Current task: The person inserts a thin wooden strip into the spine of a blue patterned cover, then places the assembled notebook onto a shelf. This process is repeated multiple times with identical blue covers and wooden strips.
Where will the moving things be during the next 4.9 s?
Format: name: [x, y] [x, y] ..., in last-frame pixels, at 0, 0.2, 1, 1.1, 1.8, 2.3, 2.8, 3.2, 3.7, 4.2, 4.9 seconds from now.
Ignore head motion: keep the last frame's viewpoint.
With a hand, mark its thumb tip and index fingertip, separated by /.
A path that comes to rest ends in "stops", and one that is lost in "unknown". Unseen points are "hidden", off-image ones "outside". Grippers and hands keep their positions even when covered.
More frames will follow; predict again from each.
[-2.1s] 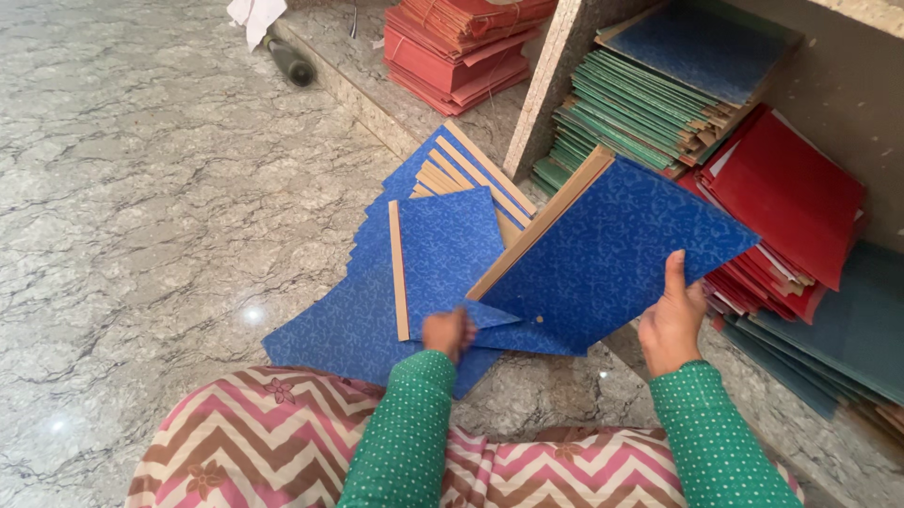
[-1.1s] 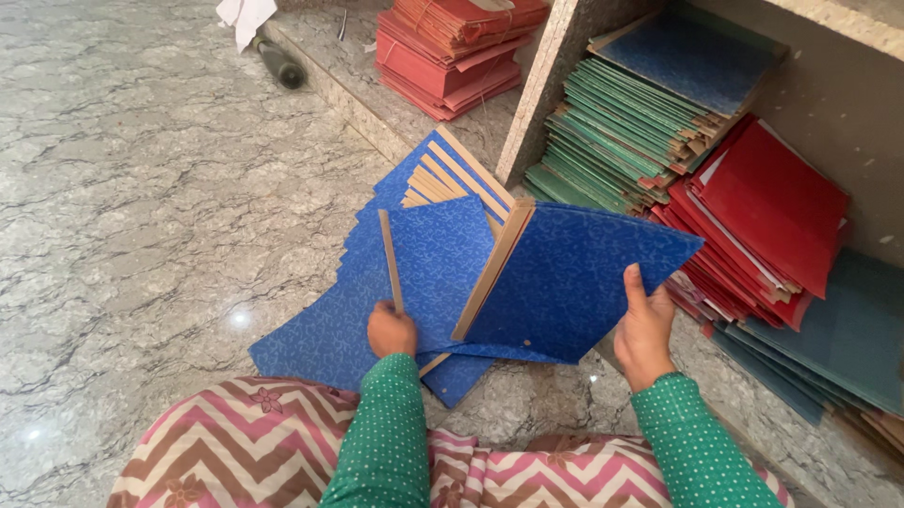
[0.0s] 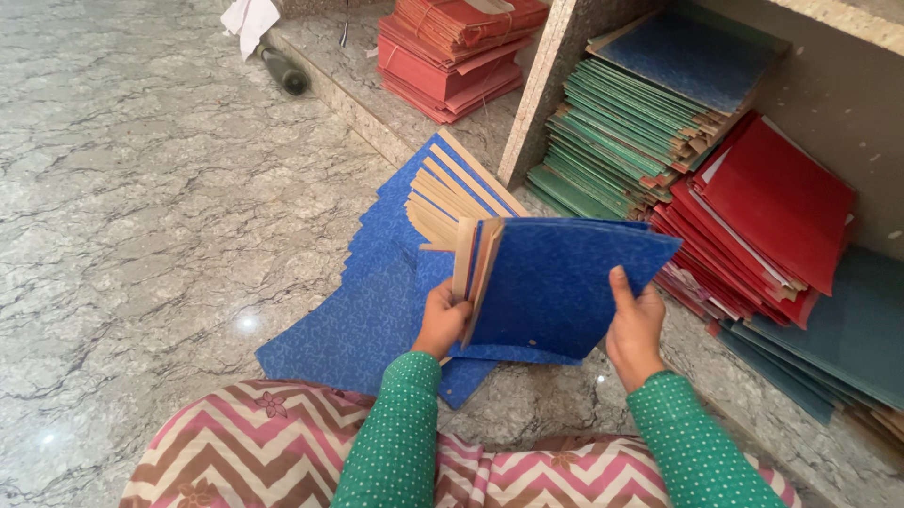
stack of blue patterned covers: [558, 286] [559, 286] [571, 274] [559, 285] [554, 281] [589, 280] [489, 250] [460, 224] [519, 250] [529, 298] [539, 215]
left hand: [467, 307]/[476, 282] [479, 301]/[488, 266] [486, 294]/[497, 277] [486, 298]/[495, 285] [478, 311]/[483, 294] [477, 319]/[488, 298] [469, 304]/[464, 299] [469, 301]/[465, 298] [380, 254]/[394, 252] [435, 267]/[441, 266] [488, 284]/[473, 258]
right hand: [617, 270]/[618, 262] [613, 271]/[612, 262] [630, 272]/[650, 263] [632, 265]/[645, 256] [613, 263]/[611, 257] [661, 273]/[666, 260] [579, 293]/[610, 259] [554, 299]/[555, 285] [624, 277]/[612, 270] [645, 280]/[627, 271] [587, 290]/[606, 253]

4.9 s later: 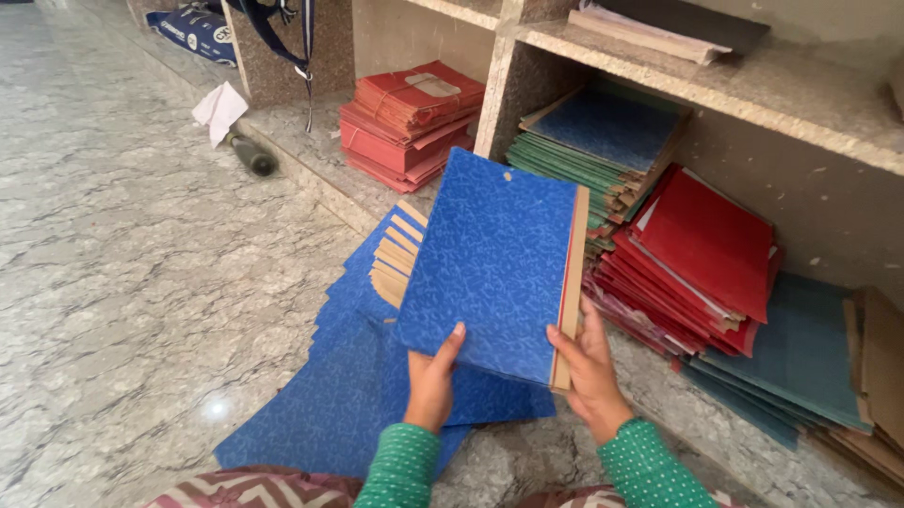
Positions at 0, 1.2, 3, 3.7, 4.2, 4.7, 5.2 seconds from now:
stack of blue patterned covers: [497, 265] [682, 195] hidden hidden hidden hidden hidden
blue cover with tan spine: [487, 398] [487, 398] [487, 398] [458, 367] [487, 323] [526, 295] [488, 304]
blue cover with tan spine: hidden hidden hidden [310, 400] [310, 400] [310, 400] [330, 402]
left hand: [455, 333]/[440, 309] [539, 273]/[513, 210] [373, 297]/[355, 285] [398, 380]/[370, 377] [422, 356]/[416, 361] [442, 368]/[424, 366] [348, 370]/[330, 355]
right hand: [547, 331]/[562, 294] [751, 324]/[763, 281] [855, 170]/outside [515, 382]/[535, 377] [571, 308]/[558, 312] [557, 326]/[554, 319] [553, 316]/[551, 311]

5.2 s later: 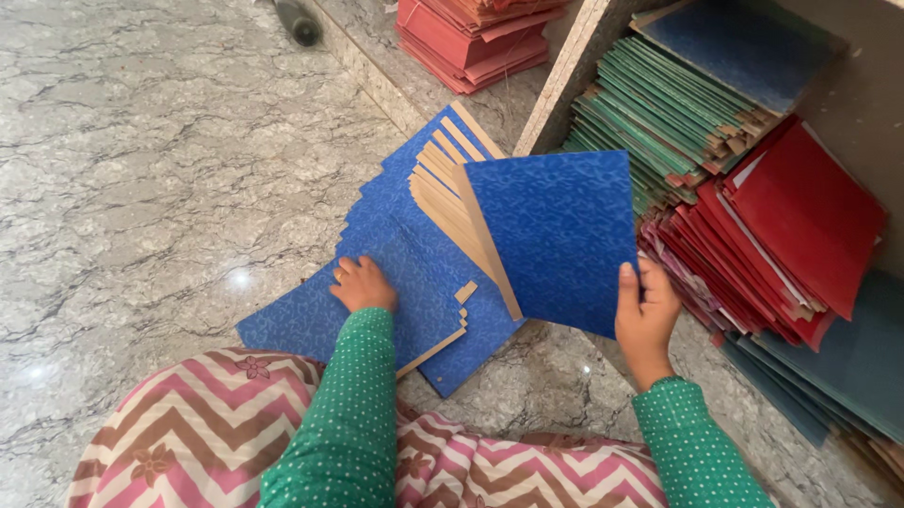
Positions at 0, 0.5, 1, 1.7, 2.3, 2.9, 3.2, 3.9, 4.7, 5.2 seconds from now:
blue cover with tan spine: [551, 240] [509, 251] [626, 212] [569, 240] [495, 335] [535, 278] [577, 266] [589, 255] [624, 249] [597, 247]
blue cover with tan spine: [360, 310] [362, 314] [391, 322] [465, 363] [490, 339] hidden hidden hidden hidden hidden
blue cover with tan spine: hidden hidden [302, 325] [302, 325] [302, 325] [302, 325] [353, 308] [342, 291] [419, 283] [430, 284]
left hand: [378, 281]/[361, 264] [388, 279]/[349, 258] [419, 256]/[424, 252] [400, 279]/[363, 289] [432, 282]/[431, 289] [446, 245]/[460, 259] [444, 333]/[428, 289] [421, 285]/[421, 264] [477, 316]/[475, 303] [505, 295]/[505, 291]
right hand: [624, 266]/[621, 260] [581, 281]/[583, 276] [665, 261]/[669, 257] [619, 277]/[617, 267] [539, 327]/[542, 332] [585, 279]/[583, 280] [621, 270]/[626, 260] [633, 267]/[634, 261] [677, 262]/[674, 262] [653, 269]/[647, 260]

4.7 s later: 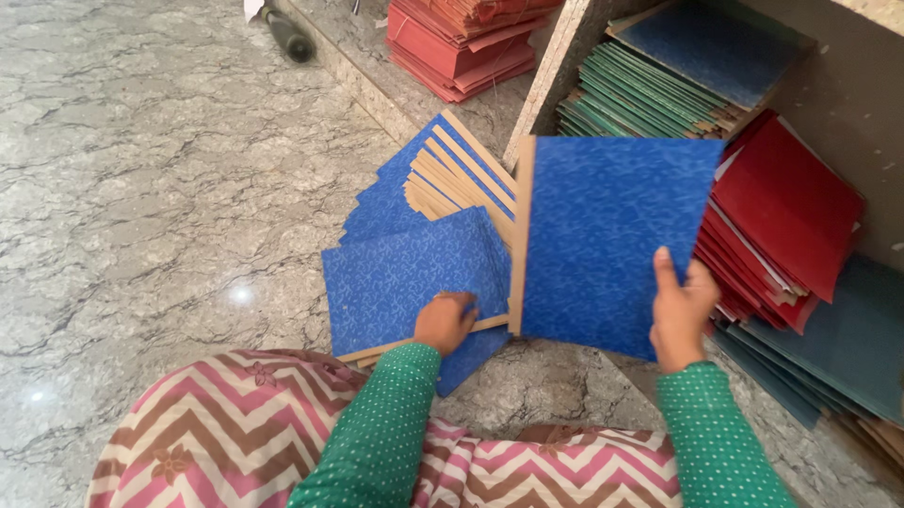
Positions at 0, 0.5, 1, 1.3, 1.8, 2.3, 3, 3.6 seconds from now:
blue cover with tan spine: [610, 243] [584, 242] [831, 133] outside outside outside outside outside
left hand: [472, 314]/[471, 302] [498, 292]/[498, 288] [677, 208]/[688, 196] outside outside outside outside outside
right hand: [662, 253]/[660, 254] [639, 261]/[633, 253] [869, 339]/[852, 311] outside outside outside outside outside

